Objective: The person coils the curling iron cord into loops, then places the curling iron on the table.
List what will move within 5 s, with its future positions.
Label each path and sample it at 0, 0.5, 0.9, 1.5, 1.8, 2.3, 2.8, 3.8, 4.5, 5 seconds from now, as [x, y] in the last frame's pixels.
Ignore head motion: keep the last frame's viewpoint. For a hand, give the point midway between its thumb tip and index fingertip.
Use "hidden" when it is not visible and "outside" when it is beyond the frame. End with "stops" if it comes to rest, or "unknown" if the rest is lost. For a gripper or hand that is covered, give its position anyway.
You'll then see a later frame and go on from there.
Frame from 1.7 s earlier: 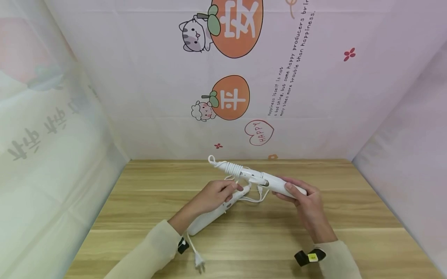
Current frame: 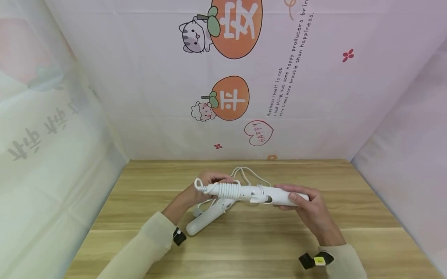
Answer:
white curling iron with cord: [256, 195] [258, 187] [262, 179] [256, 199] [255, 209] [255, 210] [257, 196] [259, 195] [254, 212] [256, 216]
left hand: [237, 184] [246, 193] [237, 196] [235, 189] [237, 192] [238, 197] [241, 195] [237, 208] [238, 203] [243, 208]
right hand: [290, 192] [289, 185] [289, 182] [283, 197] [284, 203] [287, 202] [289, 193] [284, 192] [282, 205] [287, 207]

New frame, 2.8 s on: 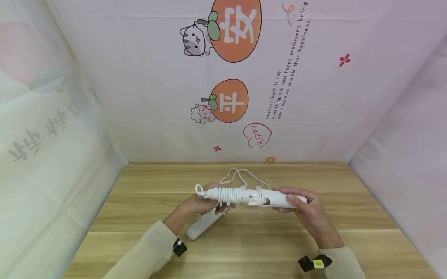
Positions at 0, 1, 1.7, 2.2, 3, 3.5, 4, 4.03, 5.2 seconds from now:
white curling iron with cord: [256, 198] [256, 196] [251, 213] [253, 217] [251, 192] [257, 192] [273, 200] [274, 201] [299, 208]
left hand: [240, 197] [236, 209] [237, 204] [242, 209] [241, 194] [248, 188] [268, 194] [269, 194] [296, 207]
right hand: [288, 194] [283, 193] [281, 206] [286, 208] [287, 195] [284, 201] [297, 213] [297, 214] [319, 226]

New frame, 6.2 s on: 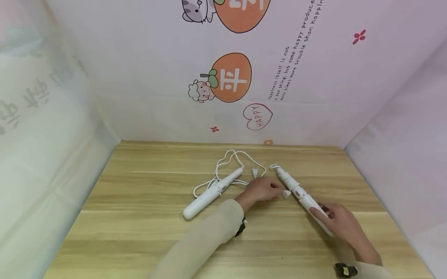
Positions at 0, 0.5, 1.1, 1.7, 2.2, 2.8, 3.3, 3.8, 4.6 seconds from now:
white curling iron with cord: [214, 192] [214, 192] [214, 192] [214, 192] [214, 192] [212, 190] [212, 191] [208, 190] [199, 187]
left hand: [285, 192] [265, 184] [239, 184] [206, 188] [197, 195] [201, 207] [197, 204] [190, 200] [185, 193]
right hand: [317, 205] [305, 188] [280, 174] [256, 171] [244, 171] [243, 171] [245, 175] [246, 180] [242, 180]

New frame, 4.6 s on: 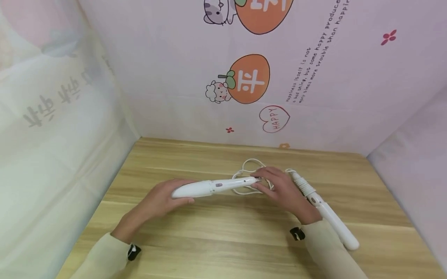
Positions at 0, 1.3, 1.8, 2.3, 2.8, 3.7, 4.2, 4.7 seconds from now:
white curling iron with cord: [213, 187] [196, 165] [205, 176] [208, 197] [209, 185] [208, 183] [212, 198] [210, 202]
left hand: [199, 192] [184, 176] [191, 182] [193, 199] [195, 190] [194, 188] [196, 200] [195, 205]
right hand: [256, 183] [267, 171] [253, 180] [254, 184] [251, 188] [253, 190] stops

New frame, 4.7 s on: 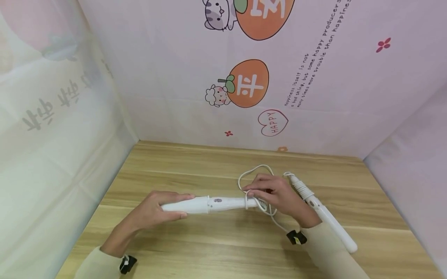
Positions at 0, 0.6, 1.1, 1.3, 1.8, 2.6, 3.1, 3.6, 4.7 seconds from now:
white curling iron with cord: [210, 205] [208, 195] [205, 183] [205, 184] [211, 199] [216, 198] [216, 188] [214, 184] [211, 210]
left hand: [194, 208] [192, 198] [192, 191] [192, 193] [196, 205] [200, 201] [201, 195] [201, 193] [196, 215]

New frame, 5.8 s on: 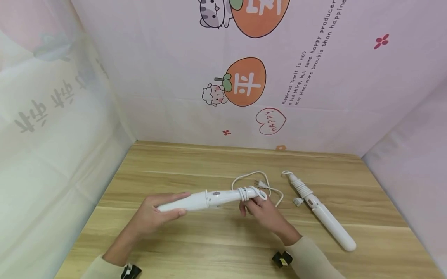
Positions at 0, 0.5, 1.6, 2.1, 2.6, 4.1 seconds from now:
white curling iron with cord: [207, 200] [205, 189] [207, 208] [206, 217] [206, 202] [204, 210]
left hand: [191, 204] [190, 198] [193, 213] [188, 218] [189, 206] [189, 215]
right hand: [245, 202] [240, 198] [247, 191] [244, 201] [242, 205] [242, 197]

